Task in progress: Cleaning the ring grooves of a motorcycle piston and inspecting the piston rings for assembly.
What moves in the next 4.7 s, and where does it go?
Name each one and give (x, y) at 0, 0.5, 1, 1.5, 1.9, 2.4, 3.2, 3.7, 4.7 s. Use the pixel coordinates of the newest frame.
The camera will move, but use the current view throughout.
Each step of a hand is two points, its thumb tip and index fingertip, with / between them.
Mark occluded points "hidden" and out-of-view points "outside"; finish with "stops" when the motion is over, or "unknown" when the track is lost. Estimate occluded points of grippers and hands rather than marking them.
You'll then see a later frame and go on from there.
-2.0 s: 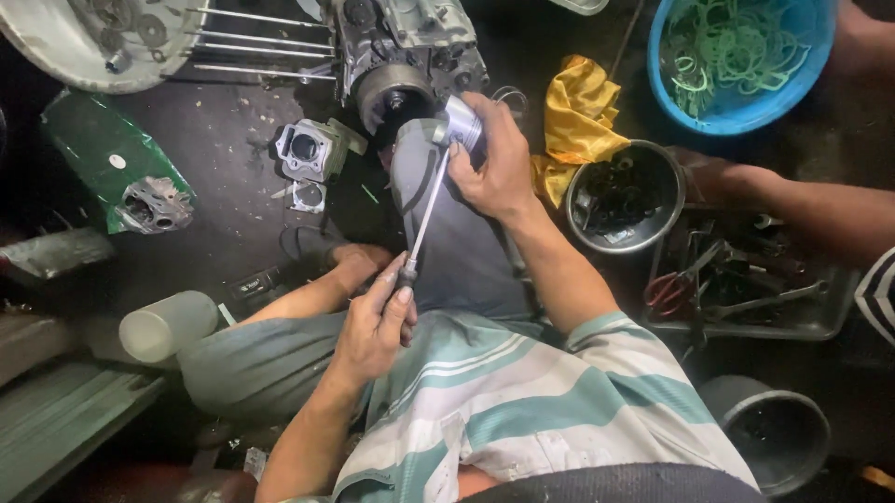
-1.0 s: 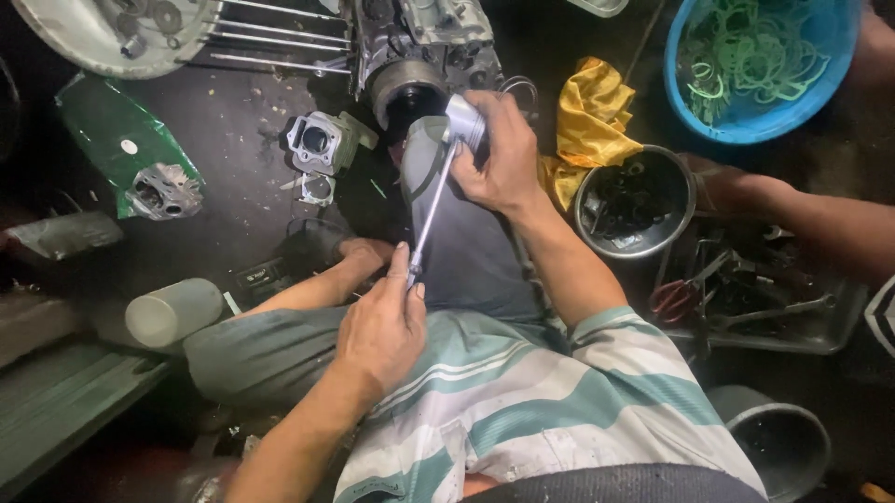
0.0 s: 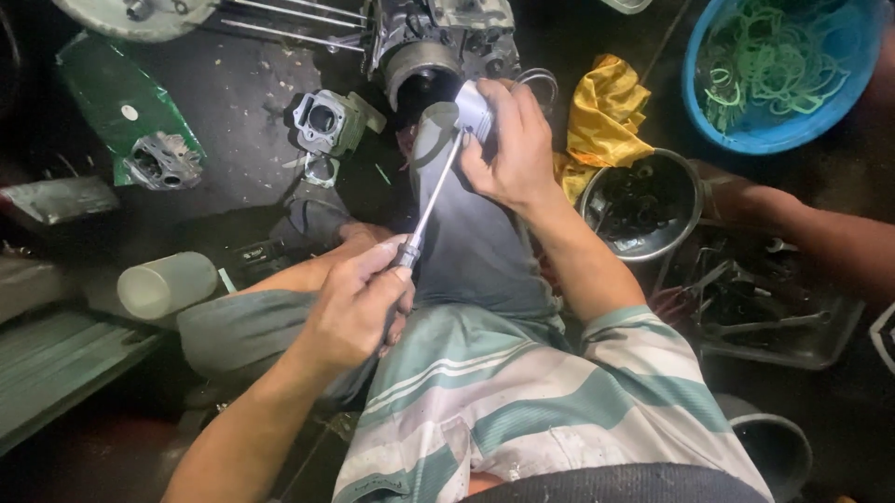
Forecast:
silver motorcycle piston: (474, 109) (469, 111) (475, 109) (467, 113) (484, 108) (470, 112) (474, 110) (474, 104) (493, 109)
long screwdriver with dark handle: (417, 236) (435, 247) (425, 241) (439, 245) (434, 240) (426, 243) (429, 241) (429, 233) (415, 197)
left hand: (408, 268)/(415, 280) (441, 289)/(420, 240) (418, 277)/(437, 256) (445, 292)/(425, 239) (429, 280)/(429, 238) (417, 280)/(436, 247) (423, 278)/(432, 241) (422, 286)/(415, 226) (409, 217)/(421, 206)
right hand: (468, 136)/(480, 92) (468, 133)/(474, 94) (471, 131)/(482, 88) (468, 132)/(475, 91) (474, 127)/(482, 88) (466, 134)/(480, 92) (468, 131)/(481, 87) (466, 128)/(475, 86) (493, 132)/(496, 77)

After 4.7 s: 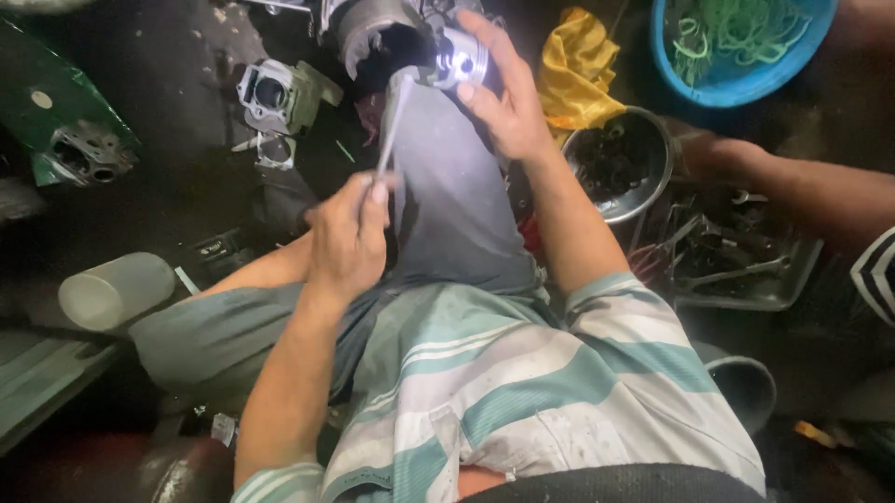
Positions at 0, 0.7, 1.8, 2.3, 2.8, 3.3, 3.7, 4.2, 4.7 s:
long screwdriver with dark handle: (382, 168) (399, 117) (422, 127) (422, 128) (423, 128) (424, 128) (404, 158) (413, 157) (412, 220)
left hand: (377, 190)/(390, 178) (389, 154)/(397, 100) (411, 168)/(419, 114) (407, 175)/(418, 115) (407, 171)/(420, 113) (411, 174)/(419, 118) (397, 191)/(397, 143) (407, 184)/(424, 108) (424, 172)/(442, 142)
right hand: (462, 88)/(461, 23) (449, 77)/(458, 26) (457, 84)/(477, 34) (454, 85)/(474, 34) (455, 82)/(473, 31) (455, 87)/(473, 32) (461, 102)/(477, 34) (442, 111)/(464, 40) (442, 107)/(467, 44)

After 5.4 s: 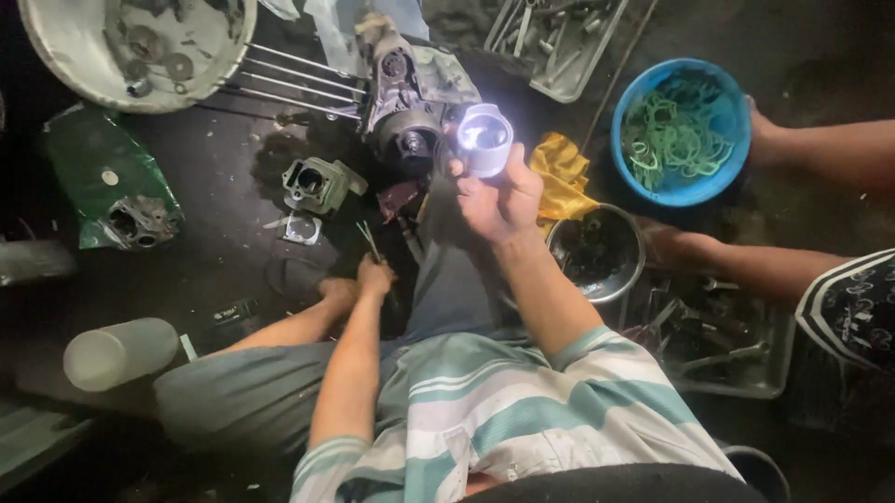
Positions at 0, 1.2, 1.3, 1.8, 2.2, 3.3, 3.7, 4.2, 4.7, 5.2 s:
silver motorcycle piston: (484, 140) (384, 189) (385, 202) (331, 214) (339, 235) (336, 218) (337, 238) (320, 386) (252, 356) (231, 277)
long screwdriver with dark handle: (378, 258) (335, 293) stops
left hand: (373, 250)/(381, 251) (333, 335)/(293, 310) (377, 282)/(278, 229) (342, 240)/(333, 192) (346, 253)/(264, 220) (348, 230)/(284, 206) (213, 413)/(179, 419) (258, 447)/(220, 460) (271, 373)/(163, 367) (260, 283)/(182, 230)
right hand: (511, 137)/(478, 119) (390, 154)/(341, 179) (385, 162)/(334, 185) (383, 231)/(347, 173) (368, 220)/(320, 191) (354, 190)/(326, 204) (340, 217)/(314, 223) (325, 408)/(303, 381) (251, 338)/(225, 334) (204, 243)/(189, 245)

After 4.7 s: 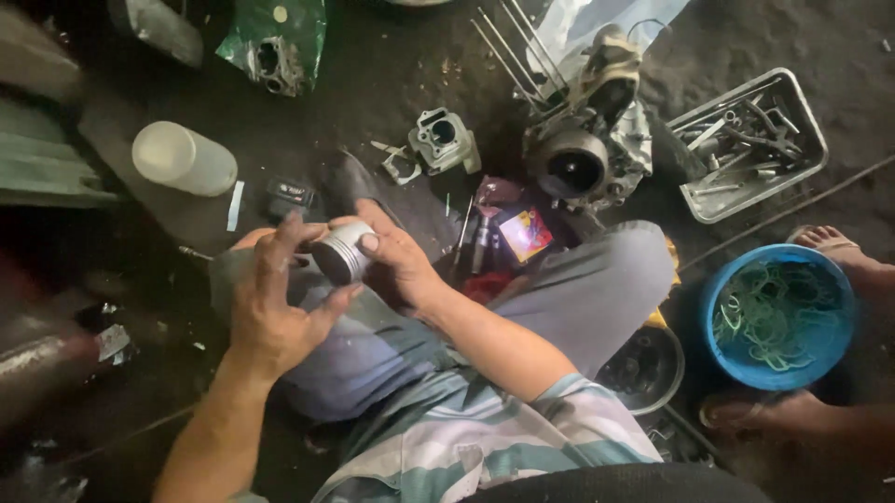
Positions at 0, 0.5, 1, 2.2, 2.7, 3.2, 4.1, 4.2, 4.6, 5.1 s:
silver motorcycle piston: (344, 253) (371, 176) (401, 211) (391, 187) (417, 220) (386, 130) (261, 112) (221, 122) (266, 152) (347, 183)
left hand: (359, 281)/(297, 215) (387, 197)/(374, 112) (407, 238)/(403, 136) (406, 200)/(370, 127) (418, 240)/(415, 181) (379, 148)/(342, 106) (263, 154)/(230, 140) (240, 140)/(112, 104) (283, 174)/(207, 128) (358, 204)/(274, 128)
right hand: (358, 238)/(334, 219) (369, 133)/(350, 125) (386, 159)/(382, 193) (414, 153)/(401, 162) (404, 185)/(399, 203) (436, 92)/(399, 110) (421, 184)/(420, 173) (435, 184)/(431, 180) (508, 143)/(486, 182) (519, 165)/(450, 125)

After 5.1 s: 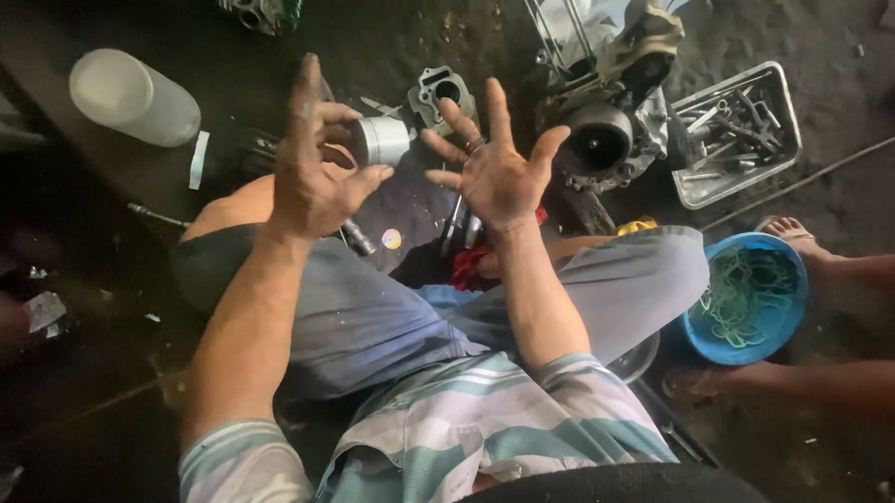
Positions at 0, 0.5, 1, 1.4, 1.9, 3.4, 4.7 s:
silver motorcycle piston: (380, 141) (435, 163) (431, 182) (389, 143) (400, 98) (443, 58) (455, 113)
left hand: (385, 167)/(306, 65) (429, 187)/(384, 73) (385, 41)/outside outside outside outside outside
right hand: (565, 135)/(487, 84) (442, 188)/(439, 143) (439, 177)/(423, 179) (391, 137)/(391, 143) (405, 92)/(400, 102) (456, 50)/(446, 67) (445, 112)/(451, 117)

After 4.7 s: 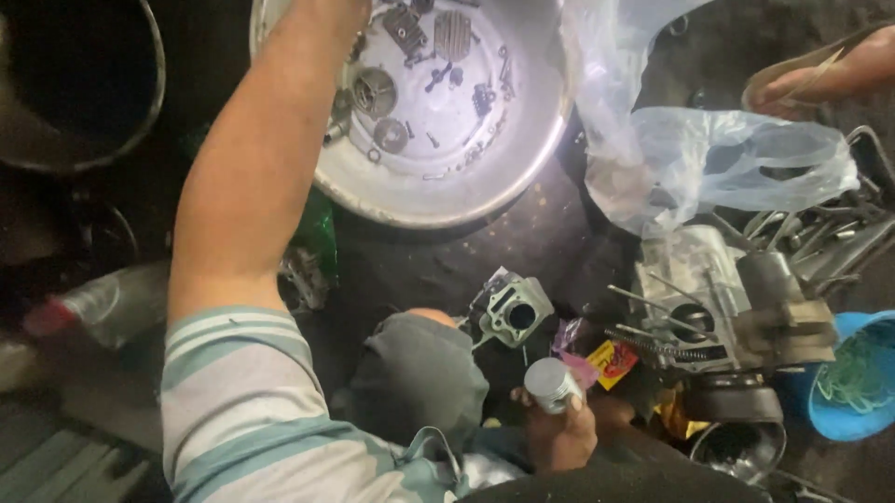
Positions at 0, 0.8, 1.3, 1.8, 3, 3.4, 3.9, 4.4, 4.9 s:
silver motorcycle piston: (552, 384) (539, 345) (709, 356) outside (585, 304) (548, 264) (462, 240) (509, 216) (464, 233)
thin metal piston rings: hidden hidden hidden hidden hidden (502, 265) (437, 249) (481, 228) (443, 247)
translucent plastic jug with yellow label: (209, 424) (209, 424) (209, 424) (209, 424) (209, 424) (209, 424) (209, 424) (225, 431) (137, 439)
left hand: (387, 60)/(385, 42) (298, 323)/(336, 348) (407, 345)/(413, 309) (352, 393)/(356, 362) (484, 253)/(503, 205) (144, 336)/(105, 354) (128, 434)/(135, 431) (238, 411)/(173, 396) (161, 418)/(56, 431)
right hand: (545, 395)/(546, 381) (567, 352)/(534, 337) outside/(894, 339) outside (617, 272)/(557, 301) (575, 253)/(520, 253) (483, 237)/(452, 221) (526, 222)/(499, 196) (485, 231)/(463, 219)

